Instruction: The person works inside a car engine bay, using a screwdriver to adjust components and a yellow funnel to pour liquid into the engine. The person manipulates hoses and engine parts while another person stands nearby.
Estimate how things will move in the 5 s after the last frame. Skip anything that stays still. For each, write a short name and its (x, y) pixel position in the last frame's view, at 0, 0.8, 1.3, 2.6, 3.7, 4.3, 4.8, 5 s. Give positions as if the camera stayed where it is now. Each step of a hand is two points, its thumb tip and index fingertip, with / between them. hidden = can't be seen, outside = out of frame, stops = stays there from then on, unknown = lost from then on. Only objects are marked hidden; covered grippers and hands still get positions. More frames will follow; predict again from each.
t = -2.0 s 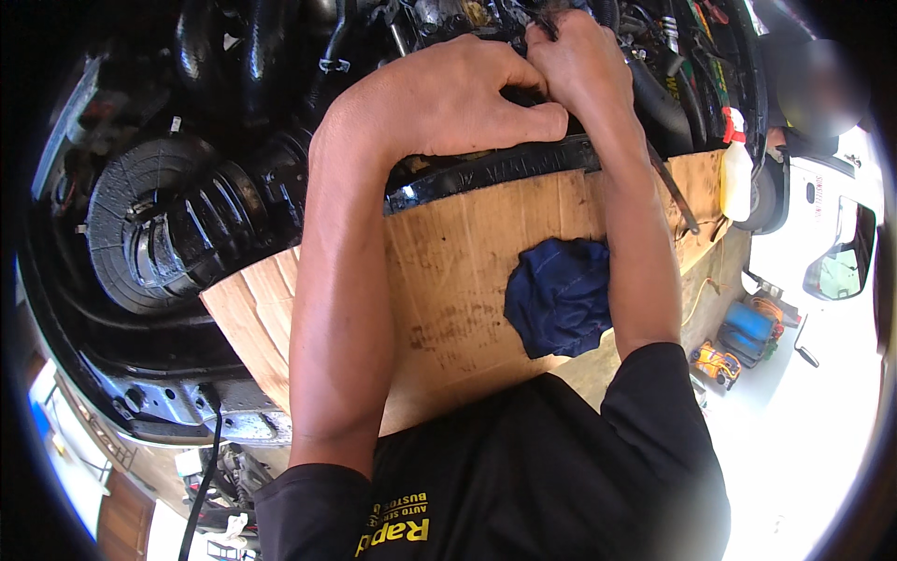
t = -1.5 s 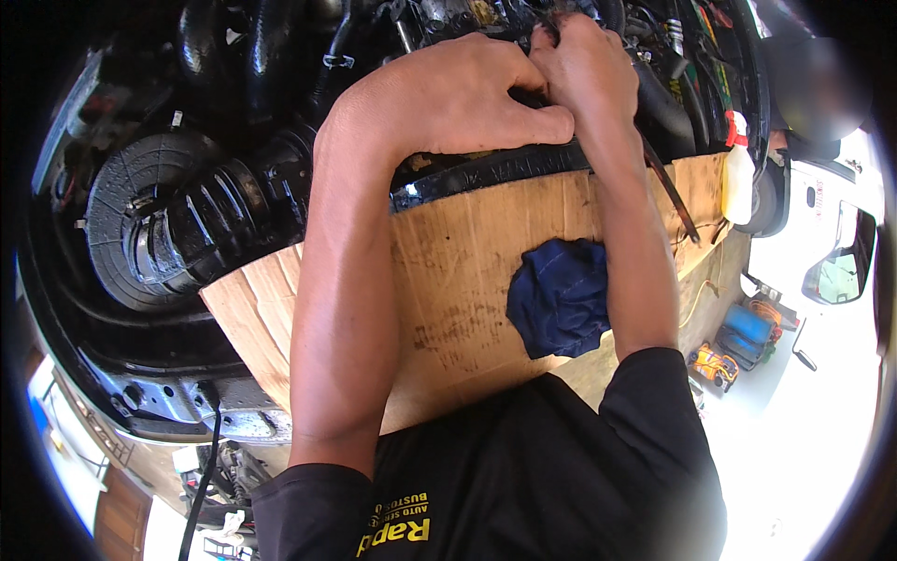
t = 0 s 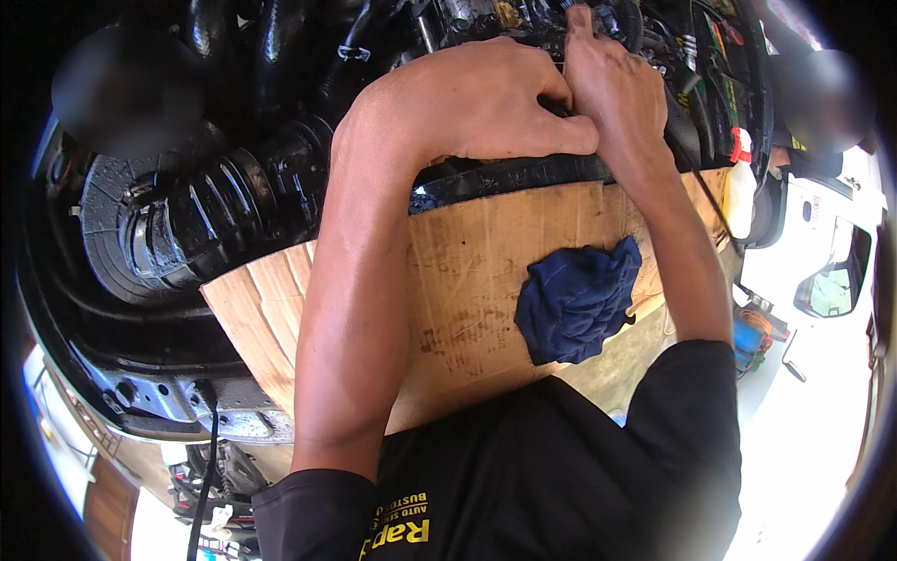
long thin brown stick-like tool: (680, 151) (684, 129) (676, 131) (684, 110) (683, 152) (680, 148) (683, 139) (685, 142)
right hand: (580, 57)/(586, 31) (587, 91)/(591, 77) (576, 56)/(579, 38) (581, 51)/(580, 35) (592, 63)/(588, 40) stops

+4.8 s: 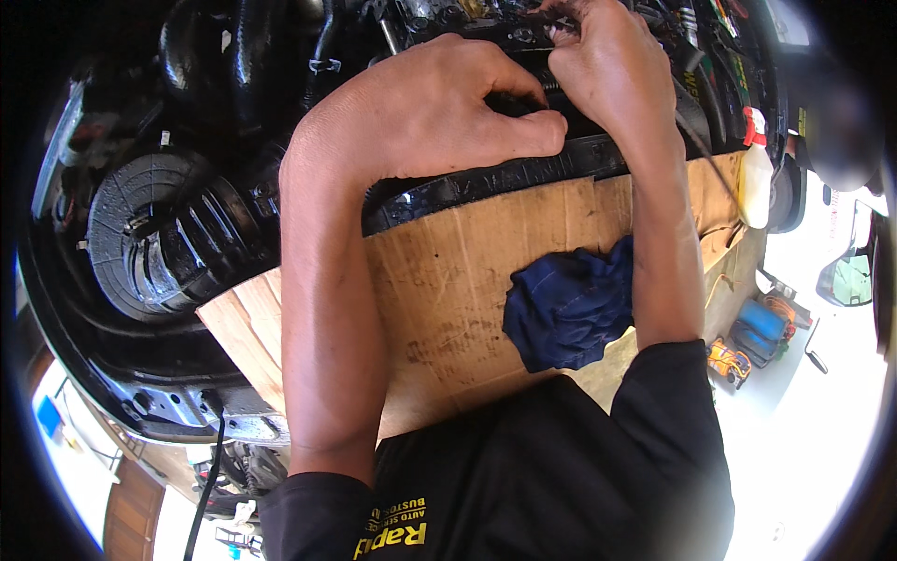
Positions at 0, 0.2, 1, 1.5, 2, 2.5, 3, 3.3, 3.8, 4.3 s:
long thin brown stick-like tool: (684, 123) (686, 126) (685, 135) (670, 120) (674, 128) (669, 136) (674, 129) (666, 134) (669, 132) (673, 140)
right hand: (571, 45)/(570, 31) (572, 45)/(570, 27) (570, 46)/(566, 22) (564, 31)/(560, 12) (562, 33)/(569, 21) (558, 29)/outside (558, 38)/(562, 22) (557, 33)/(553, 13) (556, 43)/(556, 25) (564, 46)/(566, 32)

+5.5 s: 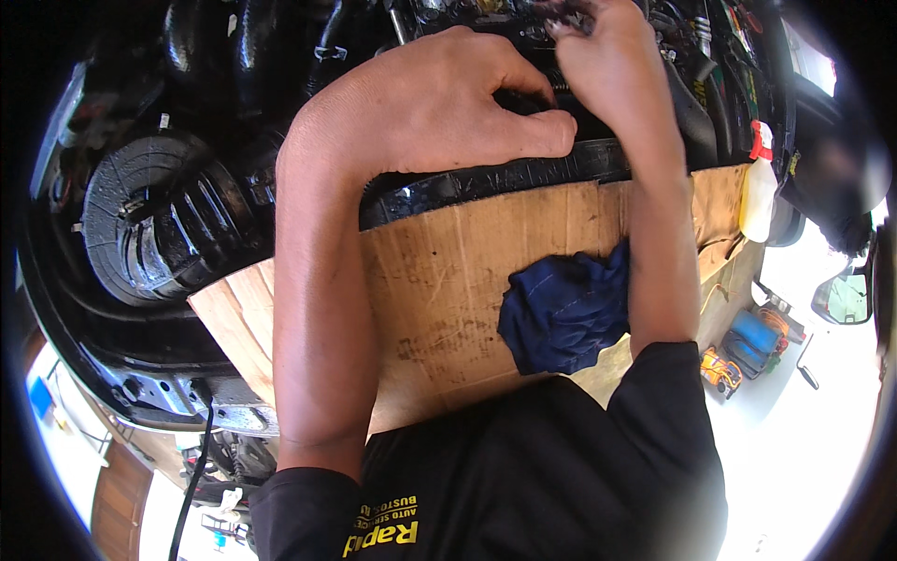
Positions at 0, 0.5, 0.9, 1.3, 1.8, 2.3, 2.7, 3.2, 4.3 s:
long thin brown stick-like tool: (680, 143) (676, 148) (664, 143) (673, 147) (663, 146) (708, 153) (708, 139) (709, 124) (688, 103)
right hand: (577, 36)/(572, 18) (574, 51)/(576, 39) (562, 34)/(548, 6) (573, 41)/(559, 14) (564, 40)/(552, 11) (583, 42)/(580, 26) (595, 43)/(614, 32) (584, 30)/(597, 9) (585, 20)/(592, 2)

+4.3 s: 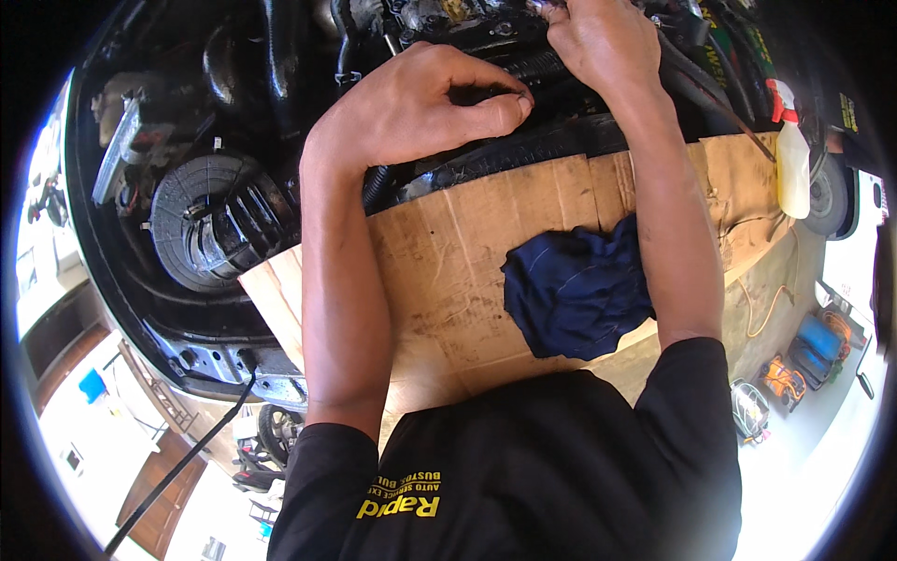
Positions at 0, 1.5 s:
long thin brown stick-like tool: (680, 65) outside

